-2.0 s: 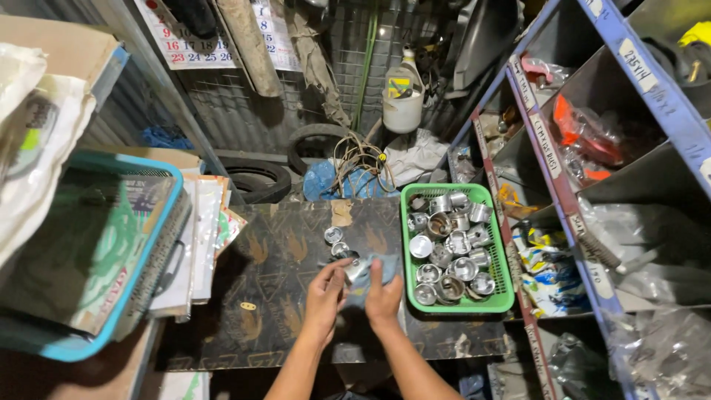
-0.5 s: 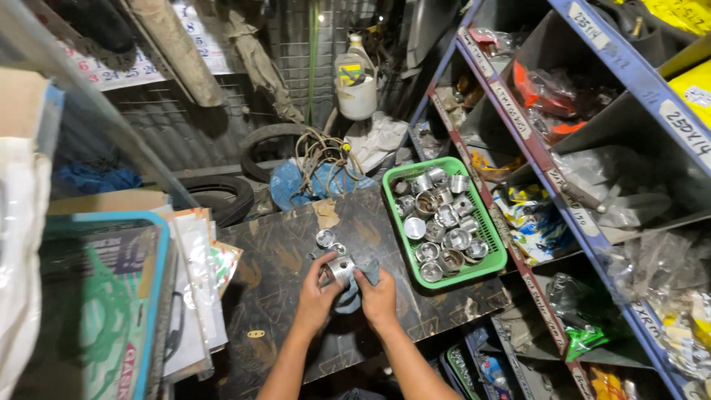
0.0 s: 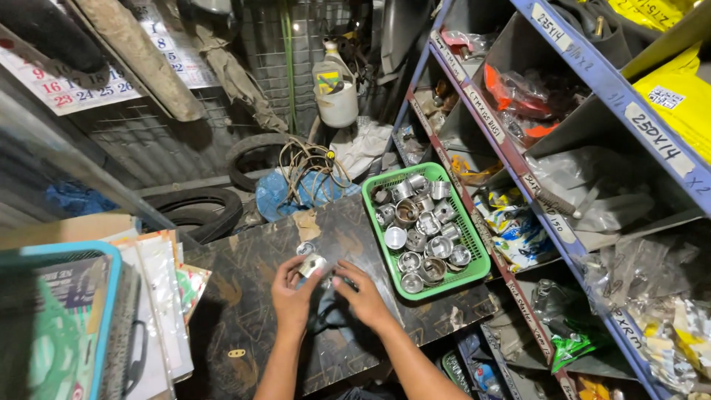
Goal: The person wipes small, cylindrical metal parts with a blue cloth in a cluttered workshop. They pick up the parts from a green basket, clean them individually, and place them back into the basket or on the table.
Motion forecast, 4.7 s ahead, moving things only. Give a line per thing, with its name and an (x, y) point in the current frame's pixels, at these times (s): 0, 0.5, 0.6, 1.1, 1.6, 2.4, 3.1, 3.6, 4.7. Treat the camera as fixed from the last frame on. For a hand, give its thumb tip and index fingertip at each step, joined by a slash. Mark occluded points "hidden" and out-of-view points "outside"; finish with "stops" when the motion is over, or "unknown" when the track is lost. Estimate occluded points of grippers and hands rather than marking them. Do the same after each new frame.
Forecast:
silver metal piston: (312, 266) (386, 259) (409, 258) (443, 264) (452, 272) (452, 276) (450, 267) stops
silver metal piston: (313, 263) (313, 263) (313, 263) (313, 263) (313, 263) (313, 263) (313, 263) (307, 265) (297, 273)
left hand: (318, 274)/(305, 259) (400, 262)/(387, 239) (420, 264)/(412, 238) (443, 271)/(439, 256) (451, 283)/(449, 269) (453, 293)/(450, 271) (340, 269)/(342, 264) (304, 274)/(293, 268) (299, 267)/(293, 268)
right hand: (334, 283)/(333, 273) (402, 263)/(396, 265) (421, 265)/(416, 264) (458, 267)/(465, 258) (456, 271)/(460, 264) (450, 272)/(452, 269) (353, 249)/(352, 248) (310, 268)/(313, 254) (328, 295)/(320, 259)

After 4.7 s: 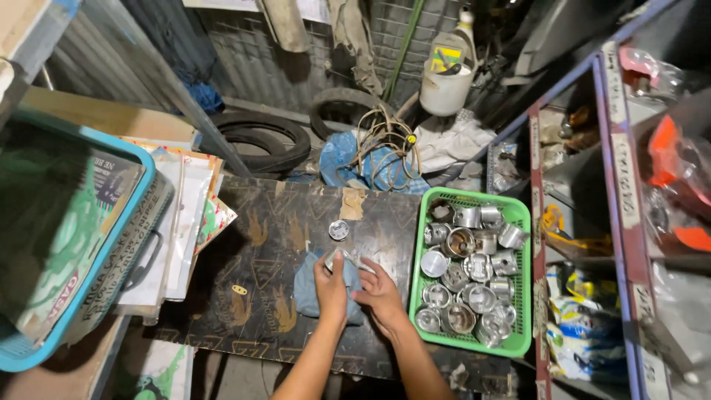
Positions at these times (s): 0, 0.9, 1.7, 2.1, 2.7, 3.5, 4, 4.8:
blue cloth: (322, 289) (347, 289) (348, 282) (340, 295) (358, 295) (346, 287) (354, 280) (311, 301)
silver metal piston: (334, 261) (333, 252) (331, 271) (335, 269) (355, 280) (332, 275) (333, 268) (300, 269)
left hand: (338, 258)/(333, 253) (338, 264)/(330, 236) (334, 287)/(337, 255) (336, 286)/(338, 255) (354, 294)/(353, 275) (338, 280)/(327, 258) (338, 293)/(331, 247) (303, 287)/(290, 258)
right hand: (353, 299)/(360, 259) (351, 271)/(350, 256) (339, 281)/(332, 240) (338, 274)/(329, 262) (363, 278)/(361, 248) (344, 274)/(347, 267) (340, 284)/(345, 274) (288, 293)/(294, 290)

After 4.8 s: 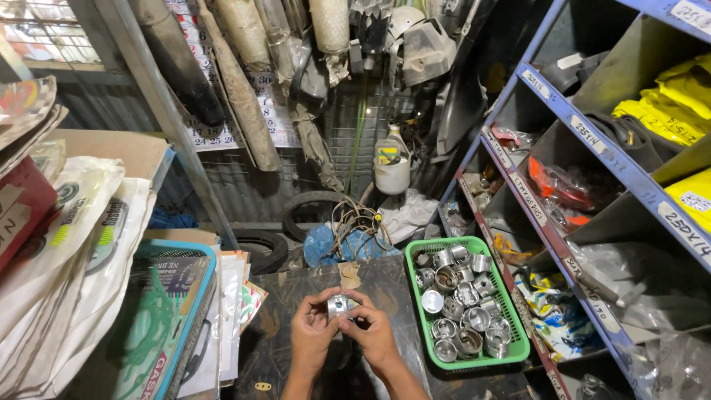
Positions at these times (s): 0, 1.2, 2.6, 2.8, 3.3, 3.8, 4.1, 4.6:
blue cloth: (350, 339) (333, 365) (395, 343) (391, 361) (364, 358) (358, 359) (359, 352) (353, 344)
silver metal piston: (339, 307) (329, 327) (378, 330) (375, 331) (362, 328) (345, 327) (342, 327) (325, 319)
left hand: (344, 322)/(329, 301) (329, 334)/(329, 309) (374, 321)/(382, 317) (377, 323)/(386, 323) (352, 315)/(363, 319) (350, 322)/(345, 321) (346, 318)/(346, 320) (304, 309)/(332, 305)
right hand: (337, 325)/(338, 325) (329, 352)/(339, 351) (396, 344)/(392, 334) (386, 346)/(385, 339) (361, 328)/(376, 330) (355, 325)/(375, 331) (357, 327)/(374, 333) (361, 320)/(361, 320)

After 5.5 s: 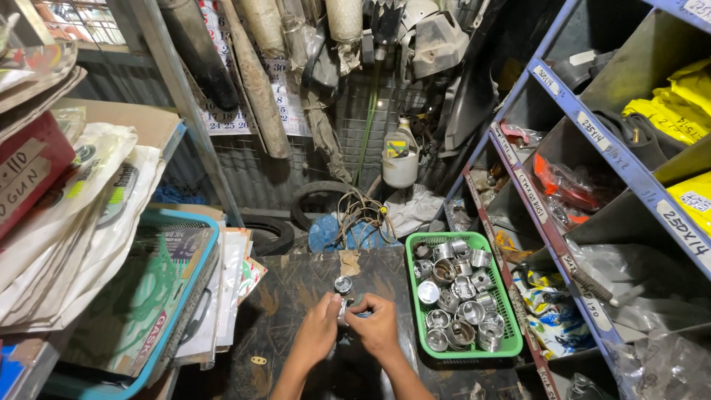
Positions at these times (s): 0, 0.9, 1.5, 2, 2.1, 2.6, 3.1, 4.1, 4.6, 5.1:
blue cloth: (350, 333) (349, 312) (339, 348) (344, 327) (342, 334) (358, 332) (366, 333) (355, 326) (357, 336) (375, 326)
silver metal piston: (341, 312) (335, 297) (327, 296) (334, 284) (332, 289) (335, 290) (328, 289) (341, 307) (348, 305) (353, 315)
left hand: (334, 298)/(335, 315) (331, 290)/(337, 291) (329, 288)/(334, 289) (331, 283)/(336, 272) (328, 288)/(329, 276) (337, 291)/(331, 276) (323, 281)/(332, 278) (343, 291)/(342, 306) (354, 292)/(347, 299) (352, 297)/(352, 301)
right hand: (349, 314)/(356, 320) (347, 293)/(352, 293) (334, 321)/(329, 314) (337, 308)/(332, 299) (335, 317)/(329, 305) (357, 310)/(350, 292) (364, 313)/(354, 302) (362, 310)/(360, 306) (362, 305)/(370, 303) (373, 315)/(365, 296)

